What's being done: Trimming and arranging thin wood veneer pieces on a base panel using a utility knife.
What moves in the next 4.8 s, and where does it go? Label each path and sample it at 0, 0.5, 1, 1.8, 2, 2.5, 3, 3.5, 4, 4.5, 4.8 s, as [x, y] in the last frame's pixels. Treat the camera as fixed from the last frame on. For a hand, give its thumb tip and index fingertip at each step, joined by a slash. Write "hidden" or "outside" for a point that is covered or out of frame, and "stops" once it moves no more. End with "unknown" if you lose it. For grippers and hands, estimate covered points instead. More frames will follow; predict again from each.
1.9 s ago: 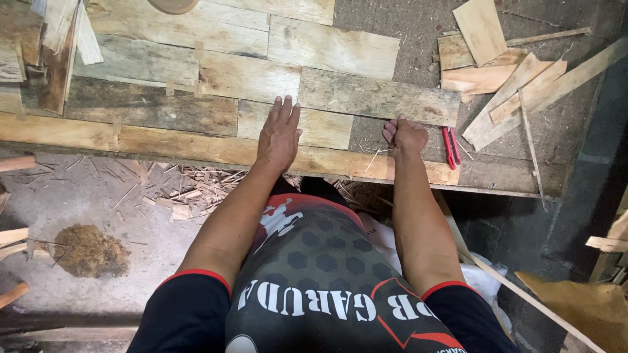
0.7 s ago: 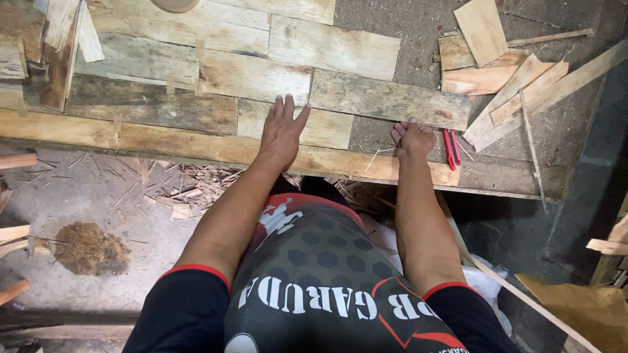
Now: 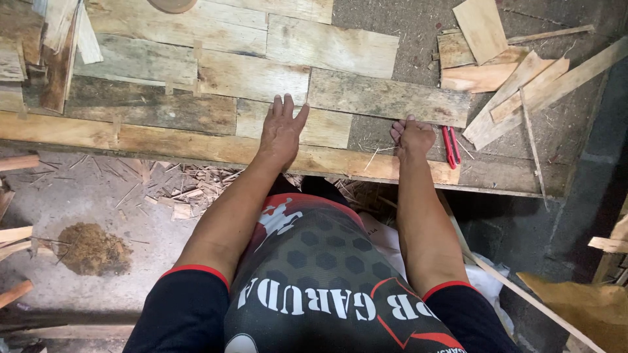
wide gray-speckled veneer piece: [389, 98] [392, 101] [408, 118] [295, 65] [308, 92] [320, 105] [330, 111] [335, 112] [333, 112] stops
narrow pale veneer strip: [501, 96] [501, 96] [501, 96] [501, 96] [502, 108] [506, 109] [520, 124] [510, 110] [487, 113] [465, 111] [449, 114]
left hand: [288, 133]/[305, 104] [294, 130]/[300, 100] [337, 111]/[337, 124] [278, 4]/outside [355, 66]/[362, 51] [376, 97]/[383, 92] [378, 133]/[390, 104] [381, 138]/[401, 110] [378, 137]/[397, 115] [378, 136]/[390, 123] [375, 135]/[388, 118]
right hand: [411, 115]/[411, 121] [417, 117]/[415, 123] [420, 141]/[419, 144] [446, 150]/[461, 150] [458, 142]/[478, 142] [466, 144]/[492, 141] [500, 153]/[478, 145] [459, 152]/[468, 144] [447, 151]/[450, 146] [429, 151]/[432, 145] [418, 153]/[420, 147]

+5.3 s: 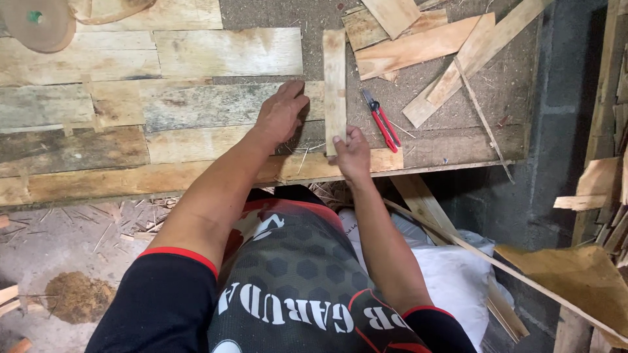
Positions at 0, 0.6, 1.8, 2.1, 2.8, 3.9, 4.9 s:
narrow pale veneer strip: [336, 92] [317, 106] [319, 106] stops
left hand: [295, 124]/[304, 103] [295, 124]/[304, 94] [298, 126]/[312, 98] [296, 125]/[312, 97] [304, 125]/[313, 97] [320, 129]/[314, 100] [322, 128]/[317, 103]
right hand: [335, 136]/[337, 129] [307, 154]/[330, 128] [311, 150]/[330, 127] [311, 150]/[330, 129] [312, 149]/[330, 130] [314, 151]/[333, 127] [380, 130]/[393, 110]

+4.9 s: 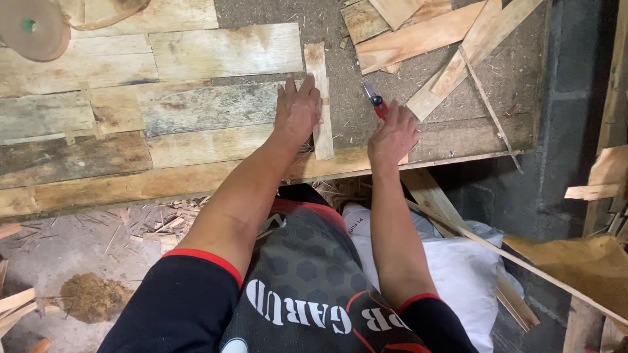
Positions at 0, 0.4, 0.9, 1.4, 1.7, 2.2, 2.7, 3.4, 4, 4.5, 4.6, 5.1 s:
red utility knife: [382, 112] [379, 110] [330, 102] [327, 100] [331, 109] [331, 128] [334, 148] [333, 107] [328, 108] [331, 135] [332, 140] [339, 123]
left hand: [321, 121]/[315, 95] [317, 122]/[317, 86] [315, 113]/[316, 83] [313, 114]/[317, 82] [308, 113]/[318, 83] [311, 114]/[316, 87] [314, 116]/[317, 88] [311, 114]/[318, 86] [312, 111]/[318, 85] [310, 111]/[317, 84] [310, 118]/[317, 86] [308, 115]/[316, 87]
right hand: [381, 121]/[394, 101] [379, 119]/[383, 112] [332, 110]/[334, 88] [334, 106]/[330, 91] [342, 116]/[335, 102] [338, 139]/[333, 123] [340, 159]/[337, 141] [339, 119]/[338, 99] [335, 117]/[330, 100] [339, 140]/[336, 128] [340, 146]/[337, 136] [343, 133]/[343, 118]

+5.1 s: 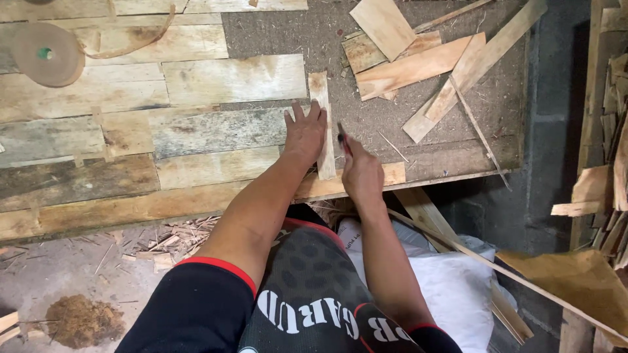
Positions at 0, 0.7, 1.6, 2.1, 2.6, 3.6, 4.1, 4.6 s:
red utility knife: [344, 144] [333, 121] [340, 171] [331, 122] [331, 129] [338, 131] [330, 113] [332, 131]
left hand: [312, 135]/[320, 109] [313, 133]/[322, 105] [313, 151]/[320, 107] [313, 135]/[320, 104] [313, 127]/[319, 99] stops
right hand: [348, 153]/[347, 138] [339, 127]/[335, 114] [345, 178]/[343, 164] [337, 133]/[335, 113] [337, 133]/[333, 123] [343, 141]/[341, 124] [335, 122]/[332, 106] [341, 141]/[336, 128]

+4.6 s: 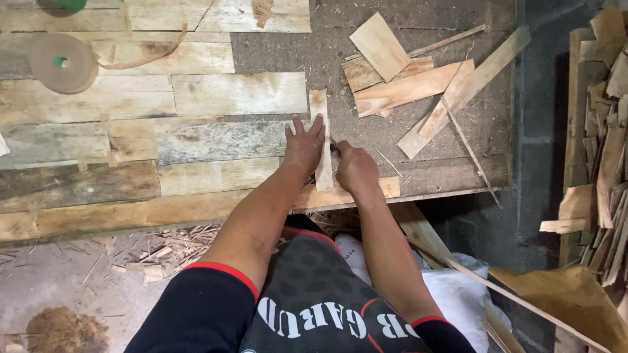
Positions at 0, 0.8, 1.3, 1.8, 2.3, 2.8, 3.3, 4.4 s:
wide gray-speckled veneer piece: [246, 140] [246, 140] [246, 140] [246, 140] [246, 140] [246, 140] [259, 152] [240, 168]
narrow pale veneer strip: [321, 140] [321, 140] [321, 140] [321, 140] [330, 141] [395, 134] stops
red utility knife: [337, 152] [329, 139] [336, 145] [345, 181] [364, 167] [415, 165] stops
left hand: [314, 149]/[322, 122] [316, 147]/[323, 123] [316, 148]/[323, 121] [318, 151]/[323, 125] [325, 157]/[325, 124] [309, 164]/[315, 129] [312, 172]/[321, 127] [288, 191]/[294, 131]
right hand: [345, 162]/[340, 149] [338, 142]/[336, 130] [341, 154]/[337, 139] [345, 187]/[342, 177] [322, 181]/[347, 161] [376, 166]/[401, 149] [362, 147]/[360, 146] [361, 150]/[329, 144]

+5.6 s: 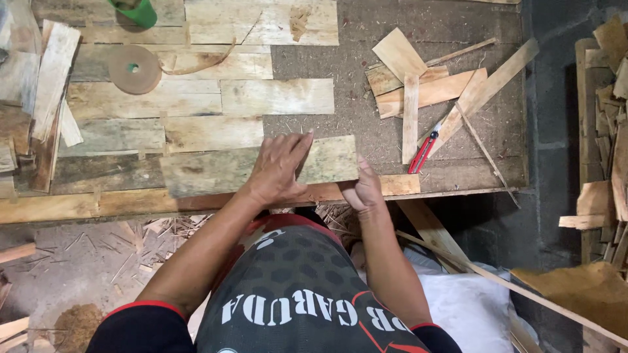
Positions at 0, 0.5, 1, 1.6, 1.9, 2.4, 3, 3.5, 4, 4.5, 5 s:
wide gray-speckled veneer piece: [259, 167] [254, 164] [274, 169] [253, 163] [264, 167] [259, 171] [253, 173] [257, 189] [246, 208] [222, 208] [206, 234]
left hand: [307, 189]/[312, 130] [304, 186]/[311, 129] [314, 189]/[320, 131] [300, 182]/[309, 126] [305, 189]/[311, 129] [305, 188]/[314, 131] [300, 189]/[305, 131] [298, 204]/[305, 148] [292, 217]/[285, 161] [273, 210]/[255, 153] [259, 221]/[234, 170]
right hand: [350, 159]/[343, 145] [359, 155]/[346, 153] [344, 164]/[335, 159] [357, 162]/[353, 165] [357, 166]/[347, 164] [364, 163]/[351, 157] [356, 166]/[347, 165] [353, 170]/[334, 165] [338, 176]/[320, 173] [325, 158]/[299, 155] [292, 171]/[291, 184]

